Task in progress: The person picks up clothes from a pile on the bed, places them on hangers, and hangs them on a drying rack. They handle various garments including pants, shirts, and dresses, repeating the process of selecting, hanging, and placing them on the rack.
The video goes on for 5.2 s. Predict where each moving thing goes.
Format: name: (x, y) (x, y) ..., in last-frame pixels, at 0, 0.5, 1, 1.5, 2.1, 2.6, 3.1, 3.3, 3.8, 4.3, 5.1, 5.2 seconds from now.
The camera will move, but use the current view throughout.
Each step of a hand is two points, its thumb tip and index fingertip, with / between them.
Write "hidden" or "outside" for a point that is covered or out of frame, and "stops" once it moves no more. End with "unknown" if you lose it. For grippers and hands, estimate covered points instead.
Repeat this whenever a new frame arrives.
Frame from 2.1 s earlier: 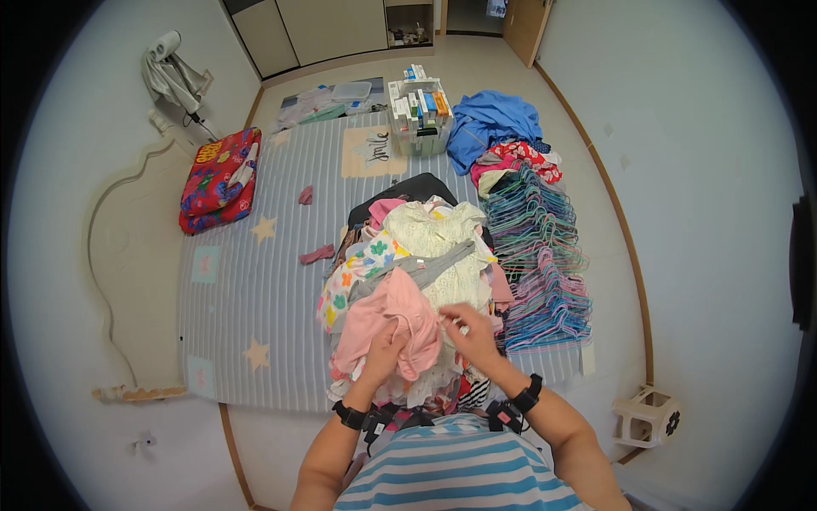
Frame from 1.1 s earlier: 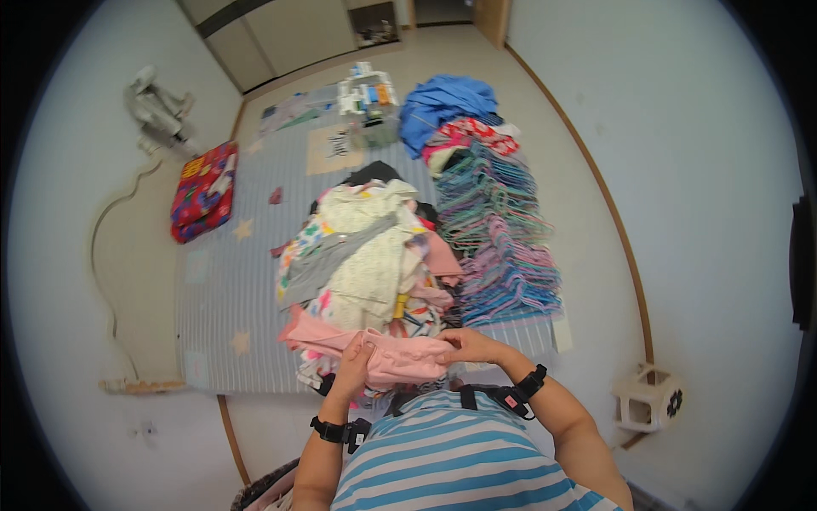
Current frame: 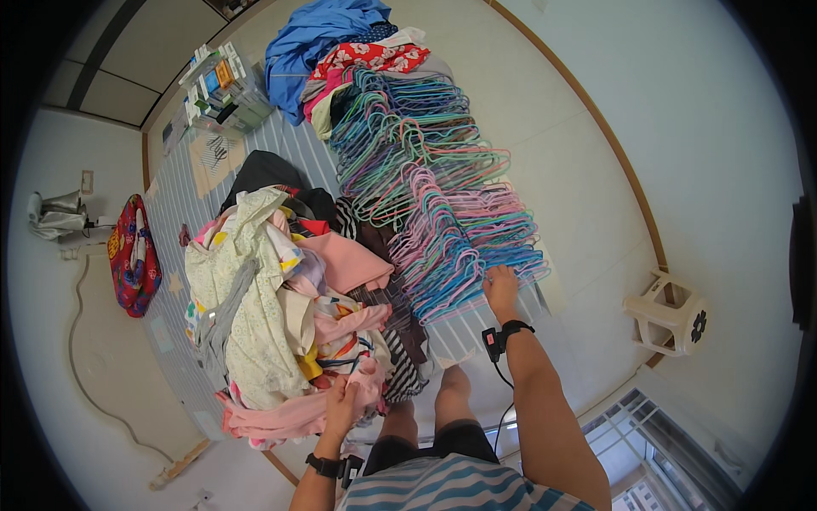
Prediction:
pink pants: (310, 409) (304, 415) (287, 444) (272, 474) (252, 475) (245, 486) (243, 477) (246, 472) (258, 452) (264, 443) (258, 474) (262, 469)
light blue hanger: (485, 291) (480, 307) (364, 367) (278, 451) (241, 423) (212, 481) (205, 432) (227, 416) (231, 405) (257, 435) (279, 451) (279, 452)
left hand: (355, 384)/(359, 383) (355, 391)/(358, 388) (328, 452)/(328, 438) (274, 486)/(265, 477) (263, 496)/(256, 479) (243, 462)/(220, 437) (225, 458)/(220, 451) (219, 478)/(212, 473) (248, 446)/(247, 432) (225, 421)/(228, 408) (242, 459)/(233, 452) (240, 455)/(235, 448)
right hand: (487, 282)/(488, 274) (486, 324)/(482, 316) (395, 399)/(386, 390) (309, 469)/(303, 455) (267, 436)/(253, 434) (240, 488)/(227, 490) (239, 464)/(226, 443) (257, 443)/(249, 423) (243, 419)/(235, 410) (286, 449)/(274, 433) (296, 457)/(289, 445) (297, 457)/(291, 446)

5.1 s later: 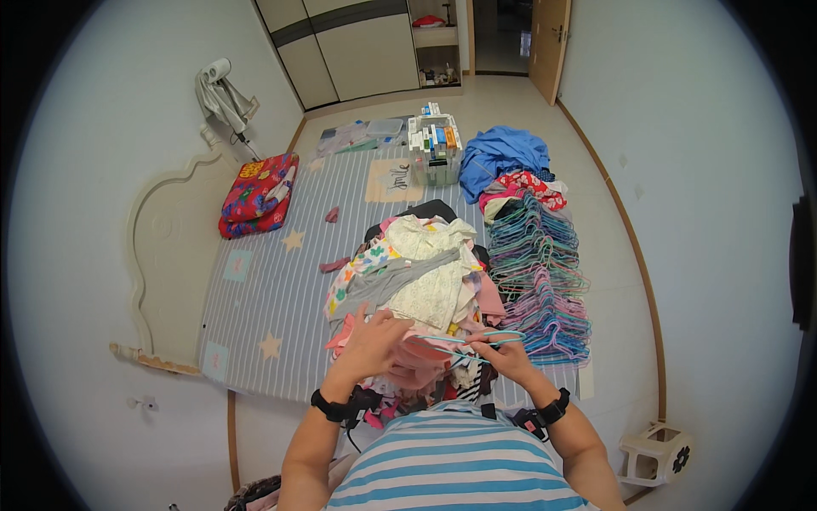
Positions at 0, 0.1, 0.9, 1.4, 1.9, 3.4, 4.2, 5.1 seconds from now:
pink pants: (408, 360) (407, 362) (420, 359) (406, 352) (416, 350) (423, 341) (391, 398) outside
light blue hanger: (454, 342) (453, 344) (426, 319) (415, 307) (404, 311) (491, 292) (359, 403) outside
left hand: (403, 343)/(411, 330) (396, 343)/(405, 332) (412, 339)/(419, 321) (388, 333)/(391, 322) (364, 335)/(366, 332) (372, 370)/(372, 356) (352, 442)/(348, 434) outside
right hand: (473, 345)/(468, 339) (473, 346)/(468, 340) (443, 340)/(448, 321) (439, 363)/(435, 348) (489, 326)/(501, 282) (492, 302)/(486, 287) (426, 369)/(407, 339) outside

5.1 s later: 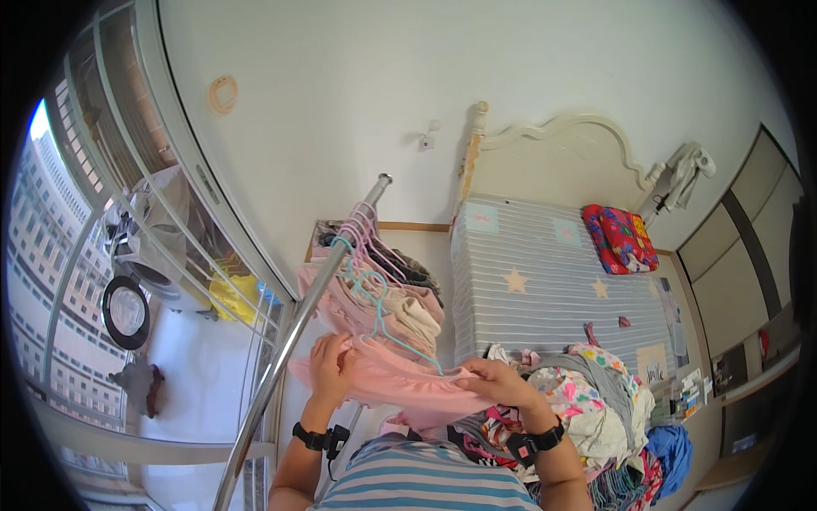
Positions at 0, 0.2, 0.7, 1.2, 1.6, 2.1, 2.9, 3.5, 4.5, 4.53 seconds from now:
pink pants: (396, 381) (373, 365) (372, 338) (373, 336) (352, 320) (352, 320) hidden hidden hidden hidden
light blue hanger: (387, 335) (355, 313) (360, 292) (359, 289) (353, 283) (353, 283) hidden hidden hidden hidden
gray garment: (600, 379) (600, 379) (600, 379) (600, 379) (600, 379) (600, 379) (600, 379) (588, 396) (563, 416) (563, 415)
left hand: (353, 353)/(347, 336) (334, 341)/(317, 312) (361, 316)/(346, 287) (359, 315)/(346, 285) (420, 347)/(424, 339) (522, 416)/(527, 414) (580, 437)/(581, 436) (590, 401)/(591, 401) (596, 397)/(595, 398) (597, 393)/(597, 395)
right hand: (460, 383)/(453, 375) (418, 365)/(414, 355) (405, 345)/(409, 336) (410, 345)/(415, 331) (455, 358)/(458, 345) (534, 414)/(540, 405) (593, 456)/(595, 452) (614, 415)/(620, 411) (574, 448)/(585, 441) (572, 449)/(583, 442)

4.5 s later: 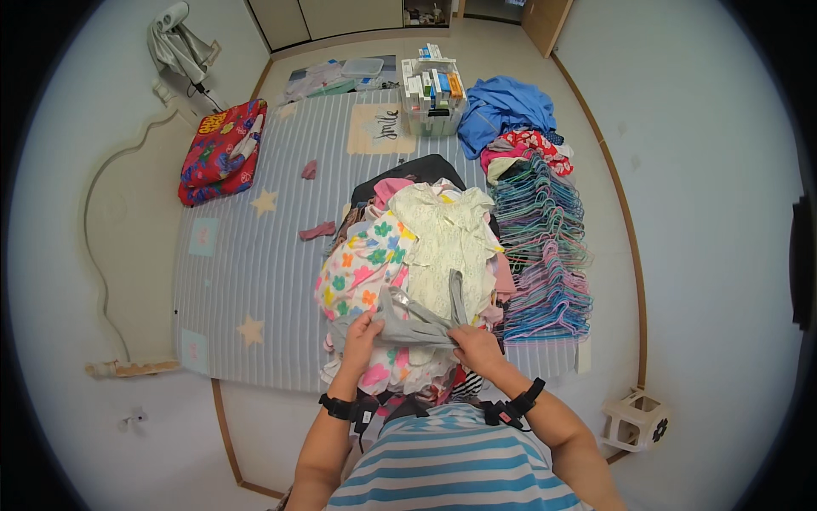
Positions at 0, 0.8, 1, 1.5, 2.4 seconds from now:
gray garment: (408, 327) (416, 338) (414, 336) (403, 336) (490, 356)
left hand: (382, 322)/(386, 317) (407, 342)/(397, 343) (391, 332)/(391, 337) (380, 345)/(377, 336) (476, 347)/(475, 336)
right hand: (456, 351)/(450, 335) (458, 347)/(456, 338) (461, 341)/(462, 324) (455, 296)/(462, 292) (544, 336)/(529, 332)

